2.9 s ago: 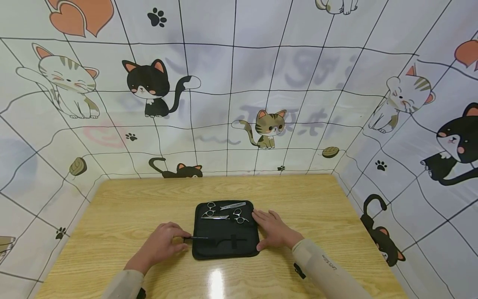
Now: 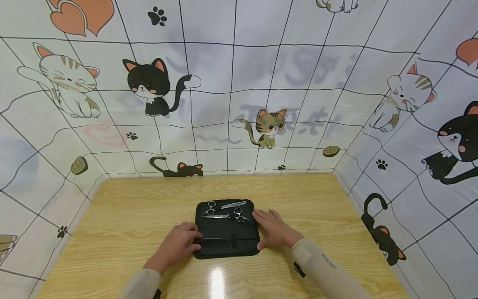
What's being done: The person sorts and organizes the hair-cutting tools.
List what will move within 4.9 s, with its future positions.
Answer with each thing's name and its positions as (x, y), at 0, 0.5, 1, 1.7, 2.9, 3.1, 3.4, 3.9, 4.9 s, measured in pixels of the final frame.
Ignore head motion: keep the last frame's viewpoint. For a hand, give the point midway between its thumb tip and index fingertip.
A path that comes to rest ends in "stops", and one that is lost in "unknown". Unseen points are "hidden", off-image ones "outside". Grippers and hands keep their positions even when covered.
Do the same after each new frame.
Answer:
left hand: (204, 244) (205, 244) (205, 245) (205, 246) (204, 242) (203, 240) (203, 238) (202, 228) (198, 217)

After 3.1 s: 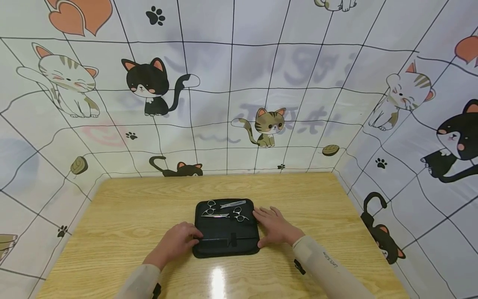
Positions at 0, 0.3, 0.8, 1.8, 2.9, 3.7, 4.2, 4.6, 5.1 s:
left hand: (203, 240) (202, 237) (202, 227) (197, 216) (196, 210) (197, 211) (198, 210) (199, 208) (200, 206)
right hand: (257, 228) (259, 228) (263, 221) (262, 209) (256, 208) (257, 206) (256, 204) (257, 203) (258, 201)

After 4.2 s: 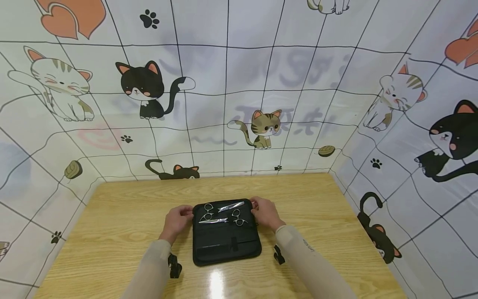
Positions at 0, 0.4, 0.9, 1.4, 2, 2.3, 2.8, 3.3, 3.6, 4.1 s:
black zippered tool case: (226, 232) (226, 231) (227, 229) (226, 227) (226, 222) (227, 223) (226, 225) (226, 228) stops
black tail comb: (226, 246) (226, 245) (226, 243) (226, 240) (226, 232) (226, 232) (226, 232) (226, 232) (226, 232) hidden
left hand: (195, 213) (196, 211) (197, 208) (197, 207) (198, 204) (198, 206) (198, 211) (197, 216) (197, 221) (198, 229)
right hand: (253, 206) (254, 204) (255, 202) (256, 201) (257, 199) (257, 201) (257, 204) (258, 209) (259, 214) (259, 225)

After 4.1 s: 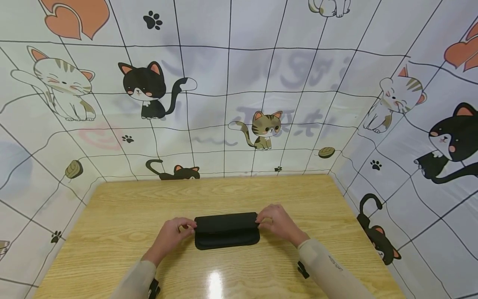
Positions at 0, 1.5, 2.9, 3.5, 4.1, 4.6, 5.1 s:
left hand: (198, 229) (196, 238) (232, 234) stops
right hand: (260, 226) (261, 237) (258, 216) (257, 215) (260, 216) stops

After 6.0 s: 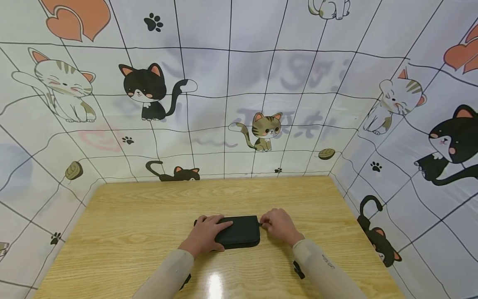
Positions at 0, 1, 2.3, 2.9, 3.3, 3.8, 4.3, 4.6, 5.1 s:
left hand: (232, 236) (232, 236) (211, 237) stops

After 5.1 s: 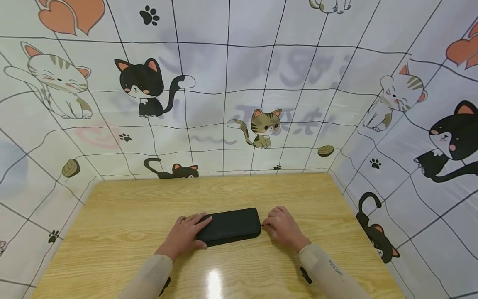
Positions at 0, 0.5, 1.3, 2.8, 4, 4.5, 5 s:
black zippered tool case: (228, 227) (228, 226) (228, 227) (227, 227) (227, 224) (228, 219) (230, 216)
left hand: (212, 232) (212, 233) (213, 233) (213, 232) (215, 231) (219, 233) (224, 236)
right hand: (266, 227) (265, 229) (262, 236) (246, 240) (244, 234) (247, 224) (249, 212)

